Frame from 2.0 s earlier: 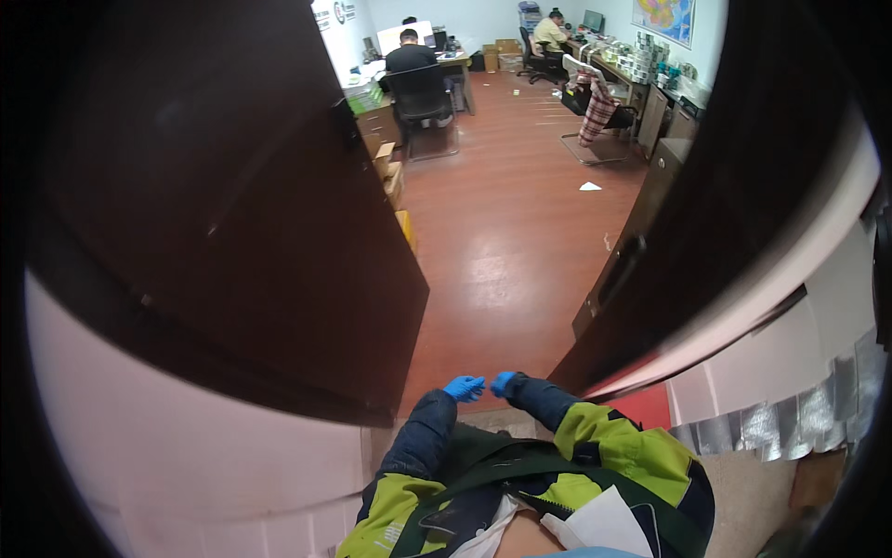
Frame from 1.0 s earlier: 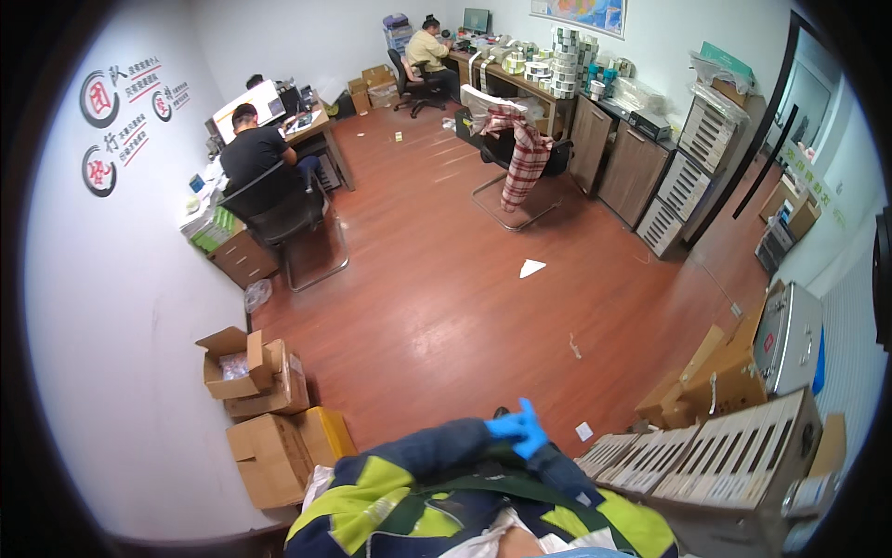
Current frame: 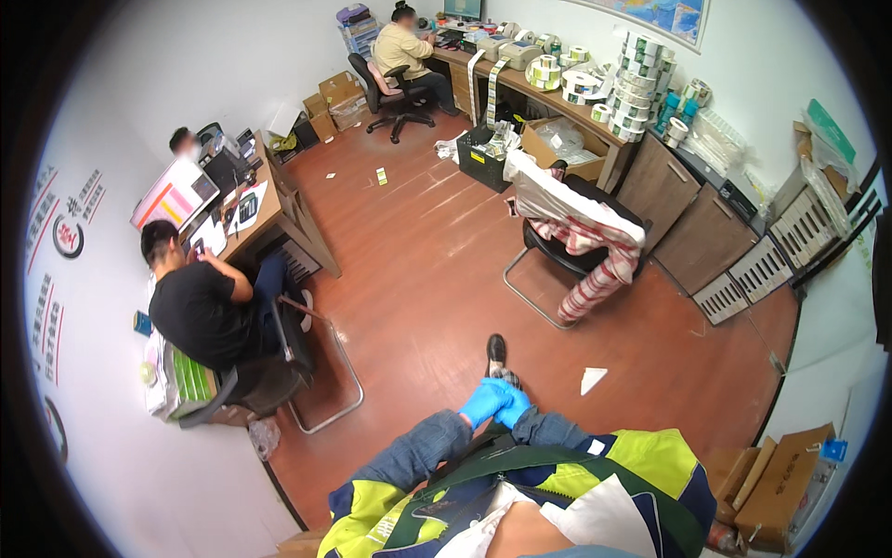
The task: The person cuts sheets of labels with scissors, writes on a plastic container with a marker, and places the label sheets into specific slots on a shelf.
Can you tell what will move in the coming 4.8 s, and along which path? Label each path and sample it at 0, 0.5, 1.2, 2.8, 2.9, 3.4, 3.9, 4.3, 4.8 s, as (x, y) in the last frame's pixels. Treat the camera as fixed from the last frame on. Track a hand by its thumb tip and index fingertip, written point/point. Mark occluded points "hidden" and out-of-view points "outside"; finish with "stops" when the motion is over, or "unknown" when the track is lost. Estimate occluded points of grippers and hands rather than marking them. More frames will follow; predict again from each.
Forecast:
left hand: (510, 397)/(511, 400) (431, 233)/(438, 234) (420, 138)/(426, 143) (427, 84)/(431, 88) (430, 82)/(434, 88) (452, 71)/(455, 73) (428, 75)/(425, 78) (432, 76)/(438, 77) (438, 69)/(440, 69)
right hand: (488, 410)/(481, 387) (427, 239)/(417, 231) (412, 139)/(406, 133) (421, 82)/(424, 78) (423, 82)/(426, 77) (444, 76)/(445, 72) (445, 87)/(447, 91) (432, 86)/(436, 89) (448, 67)/(450, 69)

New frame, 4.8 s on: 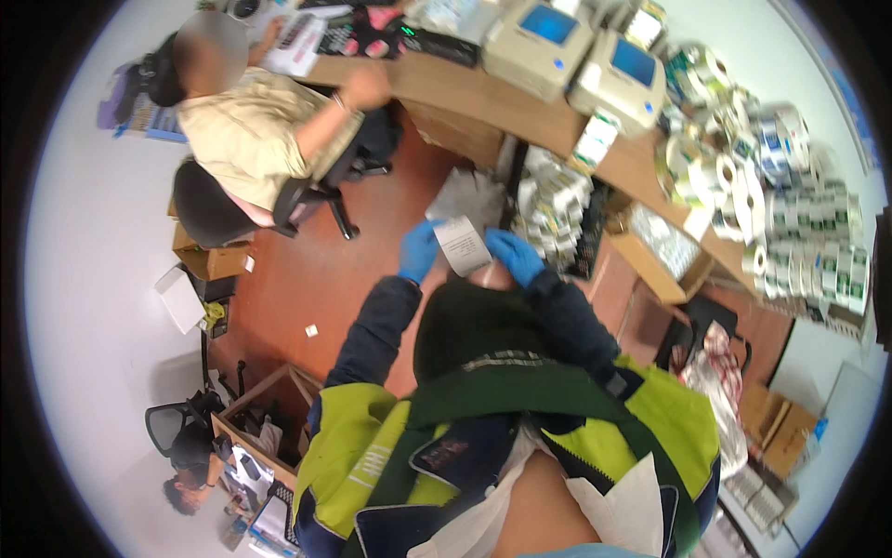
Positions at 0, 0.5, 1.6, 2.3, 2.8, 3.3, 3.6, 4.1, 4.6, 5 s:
long white label strip: (463, 237) (467, 285) (467, 226) (476, 197) (471, 232) (499, 282) (573, 299) (592, 298) (627, 395) (604, 432)
left hand: (446, 236)/(449, 227) (464, 261)/(472, 255) (437, 201)/(431, 193) (470, 190)/(467, 189) (461, 203)/(470, 207) (500, 240)/(516, 247) (571, 291)/(584, 288) (563, 266)/(577, 269) (530, 272)/(536, 279) (507, 264)/(522, 281)
right hand: (492, 252)/(490, 238) (478, 277)/(491, 246) (491, 195)/(509, 193) (474, 199)/(494, 199) (472, 216)/(476, 214) (502, 264)/(507, 257) (567, 305)/(569, 296) (623, 322)/(630, 305) (656, 394)/(654, 380) (639, 409)/(639, 411)

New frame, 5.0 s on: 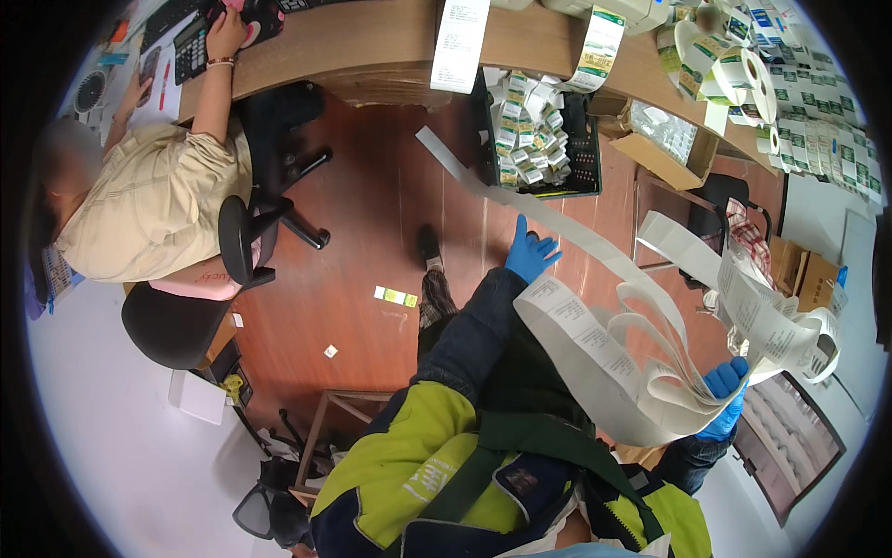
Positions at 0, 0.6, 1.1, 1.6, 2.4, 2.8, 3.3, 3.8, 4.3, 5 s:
long white label strip: (676, 356) (671, 354) (690, 360) (770, 354) (752, 257) (752, 263) (718, 266) (707, 255) (702, 262) (699, 272)
left hand: (521, 219)/(543, 229) (454, 130)/(419, 104) (563, 272)/(588, 253) (459, 299)/(453, 291) (777, 248)/(778, 242) (765, 243)/(769, 217) (715, 305)/(716, 285) (699, 291)/(699, 267) (703, 288)/(702, 265) (693, 323)/(711, 274)
right hand: (740, 376)/(738, 376) (724, 362)/(721, 359) (758, 385)/(757, 380) (792, 374)/(799, 366) (753, 255)/(747, 232) (754, 271)/(746, 243) (734, 258)/(745, 242) (717, 281)/(719, 275) (726, 277)/(717, 261) (688, 289)/(679, 256)

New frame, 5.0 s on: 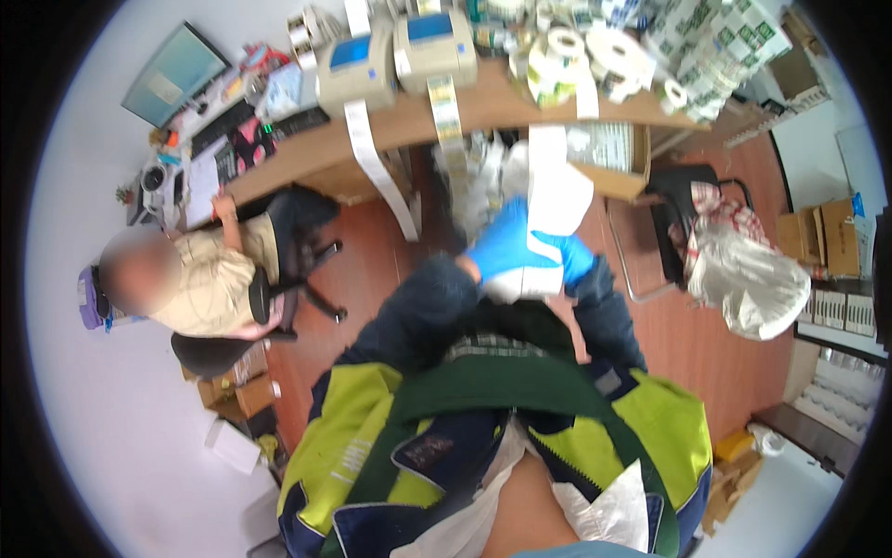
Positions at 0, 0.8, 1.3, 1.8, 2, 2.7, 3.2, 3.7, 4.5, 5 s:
long white label strip: (541, 216) (548, 235) (501, 286) (680, 392) (720, 423) (772, 441) (818, 353) (836, 273) (829, 172) (827, 161)
shallow white drawer: hidden hidden hidden hidden hidden hidden hidden (846, 142) (819, 107) (814, 108)
left hand: (554, 263)/(553, 213) (512, 237)/(521, 221) (470, 192)/(502, 187) (518, 384)/(535, 373) (612, 397)/(609, 395) (799, 341)/(798, 340) (806, 318)/(803, 316) (826, 240)/(823, 239) (811, 107)/(809, 106) (815, 117)/(813, 115)
right hand: (536, 235)/(528, 216) (564, 231)/(546, 213) (525, 265)/(509, 248) (721, 381)/(721, 354) (751, 420)/(756, 400) (787, 439)/(786, 429) (825, 345)/(822, 338) (841, 264)/(836, 256) (829, 164)/(825, 161) (827, 155)/(822, 150)

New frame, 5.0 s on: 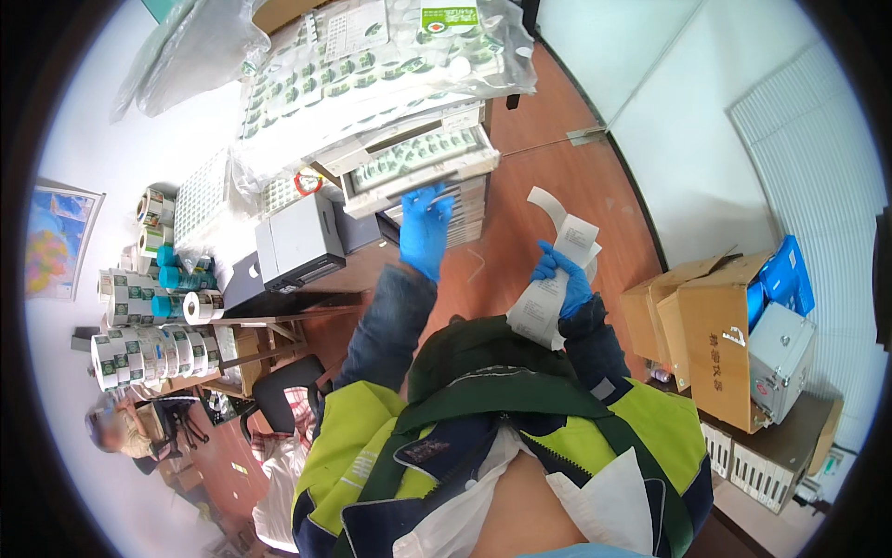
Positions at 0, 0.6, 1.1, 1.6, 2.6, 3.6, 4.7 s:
long white label strip: (557, 272) (544, 230) (565, 236) (558, 233) (524, 241) (528, 265) (453, 306)
shallow white drawer: (418, 167) (424, 191) stops
sheet of green labels: (415, 158) (415, 158) (440, 161) (425, 142) (435, 227) (436, 324) (271, 237)
left hand: (428, 195)/(426, 188) (435, 195)/(429, 183) (447, 189)/(445, 179) (420, 150)/(415, 148) (467, 277)/(463, 260) (349, 375)/(388, 350) (284, 199)/(270, 182)
right hand: (556, 255)/(541, 243) (535, 210)/(515, 204) (557, 224)/(534, 218) (548, 216)/(523, 208) (502, 234)/(485, 229) (505, 317)/(495, 298) (436, 307)/(433, 297)

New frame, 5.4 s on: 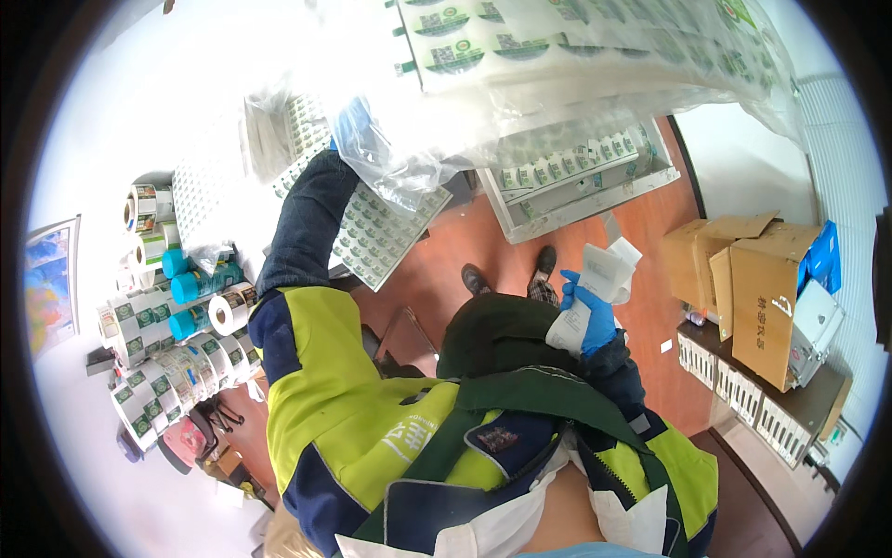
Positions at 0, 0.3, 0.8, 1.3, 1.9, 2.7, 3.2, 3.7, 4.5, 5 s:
long white label strip: (596, 286) (593, 291) (586, 298) (573, 302) (672, 273) (690, 254) (707, 263) (687, 285) (670, 274) (666, 269)
sheet of green labels: (566, 158) (566, 158) (566, 158) (566, 158) (566, 158) (603, 122) (605, 188) (608, 182) (599, 197) (598, 198)
red and yellow scissors: (330, 113) (316, 104) (293, 90) (493, 339) (656, 287) (678, 277) (693, 288) (654, 318) (634, 300) (631, 294)
left hand: (373, 123)/(378, 104) (364, 114)/(363, 97) (303, 90)/(292, 74) (500, 372)/(512, 369) (602, 254)/(615, 234) (595, 132)/(594, 121) (548, 293)/(531, 278) (573, 231)/(570, 221) (565, 242)/(563, 232) (568, 247)/(564, 235)
right hand: (578, 291)/(570, 273) (574, 295)/(565, 279) (565, 300)/(556, 282) (553, 337)/(536, 329) (657, 305)/(638, 277) (668, 295)/(660, 251) (704, 287)/(670, 264) (649, 327)/(632, 287) (635, 300)/(618, 263) (638, 288)/(615, 261)

